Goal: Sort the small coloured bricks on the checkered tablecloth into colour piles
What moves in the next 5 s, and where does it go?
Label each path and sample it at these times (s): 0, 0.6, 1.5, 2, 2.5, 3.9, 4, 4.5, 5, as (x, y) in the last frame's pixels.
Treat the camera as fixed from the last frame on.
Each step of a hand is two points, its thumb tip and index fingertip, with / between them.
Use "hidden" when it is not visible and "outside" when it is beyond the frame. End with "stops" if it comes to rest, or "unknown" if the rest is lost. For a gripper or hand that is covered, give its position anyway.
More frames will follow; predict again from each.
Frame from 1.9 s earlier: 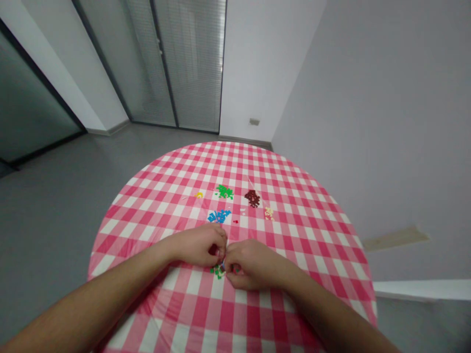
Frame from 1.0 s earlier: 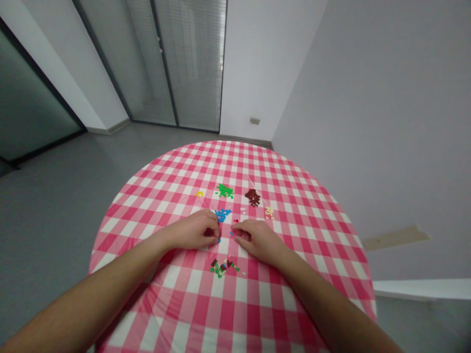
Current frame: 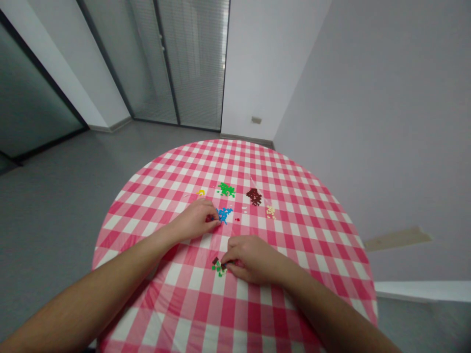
small blue brick: (222, 266) (229, 233) hidden hidden hidden hidden hidden hidden hidden
small green brick: (239, 268) (239, 268) (239, 268) (236, 264) (239, 216) (235, 211) (234, 209) (232, 200) (233, 197)
small brown brick: (215, 261) (215, 261) (215, 261) (215, 261) (215, 261) (215, 261) (215, 261) (216, 260) (219, 250)
left hand: (221, 221)/(218, 226) (222, 222)/(218, 227) (232, 234)/(232, 237) (218, 222)/(215, 227) (218, 222)/(212, 226) (219, 219)/(210, 224) (219, 220)/(210, 225) (214, 262)/(218, 266) (213, 251)/(219, 254)
right hand: (231, 266)/(223, 270) (231, 236)/(228, 240) (243, 245)/(237, 250) (241, 266)/(237, 271) (241, 215)/(238, 218) (246, 218)/(236, 209) (245, 215)/(236, 206) (241, 211)/(232, 203) (235, 265)/(228, 268)

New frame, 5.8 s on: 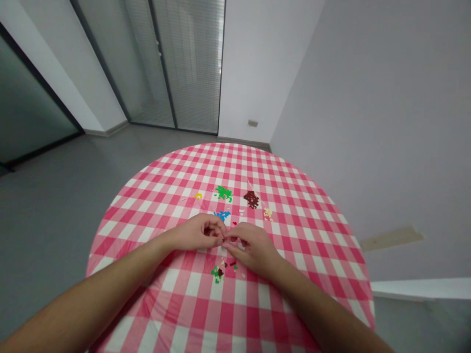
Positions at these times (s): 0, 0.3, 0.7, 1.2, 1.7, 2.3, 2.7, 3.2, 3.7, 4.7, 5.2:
small brown brick: (223, 238) (225, 236) (256, 217) (253, 223) (251, 217) (250, 210) (249, 204) hidden hidden hidden hidden
small brown brick: (233, 264) (233, 264) (233, 264) (233, 264) (233, 264) (233, 264) (233, 264) (233, 263) (240, 246) (248, 222) (255, 209)
left hand: (221, 246)/(224, 240) (225, 238)/(223, 234) (224, 237)/(223, 240) (222, 241)/(221, 245) (220, 243)/(220, 247) (218, 246)/(218, 249) (217, 259)/(221, 263) stops
right hand: (225, 246)/(223, 245) (227, 240)/(224, 239) (260, 217)/(258, 221) (258, 222)/(257, 227) (255, 220)/(255, 224) (257, 219)/(252, 213) (255, 218)/(250, 209) (236, 263)/(233, 267) (244, 248)/(243, 252) (252, 223)/(248, 227) (258, 209)/(255, 211)

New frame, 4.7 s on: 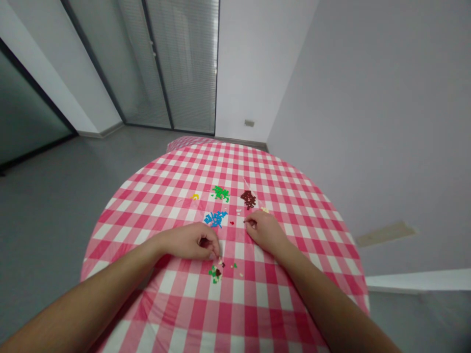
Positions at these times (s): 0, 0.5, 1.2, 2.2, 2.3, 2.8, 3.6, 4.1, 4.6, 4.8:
small brown brick: (245, 222) (252, 208) hidden hidden hidden hidden hidden hidden hidden hidden
small brown brick: (223, 265) (223, 265) (223, 263) (247, 213) hidden hidden hidden hidden hidden hidden
small brown brick: (218, 273) (218, 273) (218, 273) (218, 273) (218, 273) (218, 273) (251, 214) (249, 211) (247, 208) hidden
left hand: (214, 259)/(219, 263) (214, 259)/(219, 263) (210, 258)/(211, 262) (214, 259)/(211, 262) (213, 258)/(210, 262) (211, 256)/(209, 261) (212, 256)/(208, 260) (212, 256)/(207, 258) (208, 260)/(209, 266) (205, 262)/(208, 268)
right hand: (250, 223)/(245, 226) (255, 208)/(252, 210) (225, 266)/(225, 270) (249, 217)/(246, 218) (239, 234)/(237, 237) (225, 275)/(219, 280) (254, 218)/(250, 218) (250, 211)/(251, 215) (251, 216)/(248, 213) (234, 251)/(230, 255)

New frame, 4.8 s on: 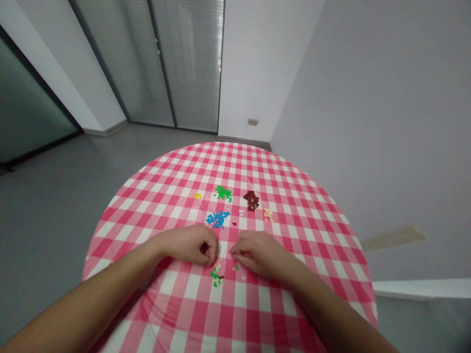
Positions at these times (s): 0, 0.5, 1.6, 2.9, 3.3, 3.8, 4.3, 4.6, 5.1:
small brown brick: (222, 277) (220, 278) (256, 228) (253, 212) (253, 212) hidden hidden hidden hidden
small green brick: (238, 268) (238, 268) (238, 268) (235, 266) (227, 241) (218, 213) (215, 210) (213, 209) hidden
small green brick: hidden hidden hidden hidden (212, 274) (212, 274) (212, 275) (210, 274) (240, 229)
left hand: (207, 262)/(209, 269) (208, 263)/(209, 270) (210, 264)/(211, 268) (212, 272)/(215, 271) (226, 243)/(223, 244) (217, 214)/(215, 217) (213, 209)/(215, 212) (210, 209)/(215, 212) (206, 211)/(215, 206)
right hand: (236, 253)/(232, 256) (227, 277)/(220, 284) (261, 229)/(258, 233) (242, 266)/(236, 269) (230, 243)/(228, 247) (228, 239)/(223, 241) (213, 276)/(212, 278) (211, 276)/(214, 278) (242, 232)/(239, 236)

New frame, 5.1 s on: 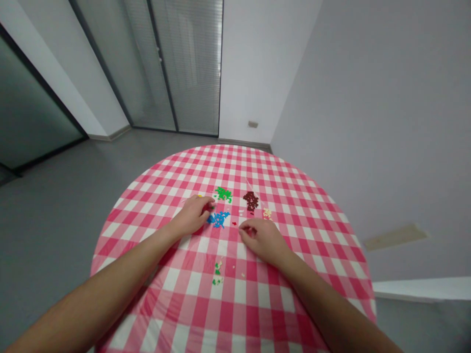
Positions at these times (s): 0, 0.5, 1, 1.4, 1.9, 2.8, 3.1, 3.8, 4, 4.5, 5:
small green brick: (240, 228) (242, 237) (224, 200) hidden hidden hidden hidden hidden hidden hidden hidden
small green brick: (218, 272) (218, 272) (218, 272) (218, 272) (218, 272) (222, 262) (211, 222) (210, 205) (210, 204) (213, 206) (216, 205)
small green brick: hidden hidden hidden hidden hidden (218, 279) (218, 279) (216, 278) (223, 261) (234, 224) (236, 207)
left hand: (207, 211)/(216, 207) (211, 210)/(219, 210) (211, 209)/(222, 202) (210, 230)/(219, 234) (215, 263)/(217, 271) (222, 260)/(218, 269) (211, 225)/(208, 232) (208, 206)/(211, 209) (207, 204)/(210, 208) (209, 207)/(213, 210) (209, 209)/(216, 207)
right hand: (242, 232)/(239, 235) (246, 236)/(241, 241) (225, 200)/(224, 201) (227, 223)/(222, 225) (231, 254)/(226, 259) (237, 244)/(233, 248) (227, 269)/(222, 273) (221, 280)/(218, 283) (231, 266)/(225, 269) (242, 230)/(234, 229) (240, 209)/(232, 208)

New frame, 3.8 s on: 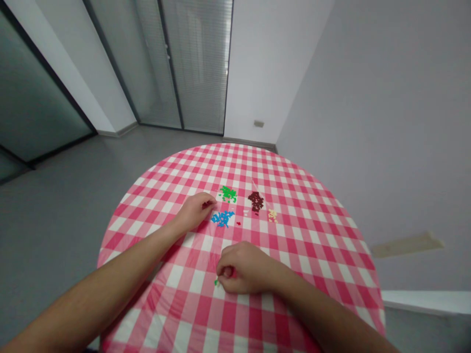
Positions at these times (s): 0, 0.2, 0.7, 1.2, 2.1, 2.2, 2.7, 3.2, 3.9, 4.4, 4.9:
small green brick: (219, 277) (227, 261) (239, 224) (241, 207) (225, 199) (223, 200) (224, 203) hidden hidden hidden hidden
left hand: (213, 205)/(215, 208) (212, 203)/(215, 207) (213, 206)/(218, 209) (214, 207)/(220, 206) (216, 207)/(222, 201) (218, 207)/(222, 200) (217, 208)/(221, 202) (206, 205)/(217, 196) (227, 272)/(231, 281) (225, 261)/(230, 263) (230, 255)/(232, 262)
right hand: (224, 280)/(221, 282) (234, 267)/(229, 269) (247, 230)/(238, 229) (244, 209)/(236, 208) (227, 201)/(221, 202) (227, 202)/(220, 203) (226, 205)/(219, 207) (225, 209)/(218, 211) (239, 217)/(233, 222) (251, 244)/(243, 247) (252, 257)/(247, 266)

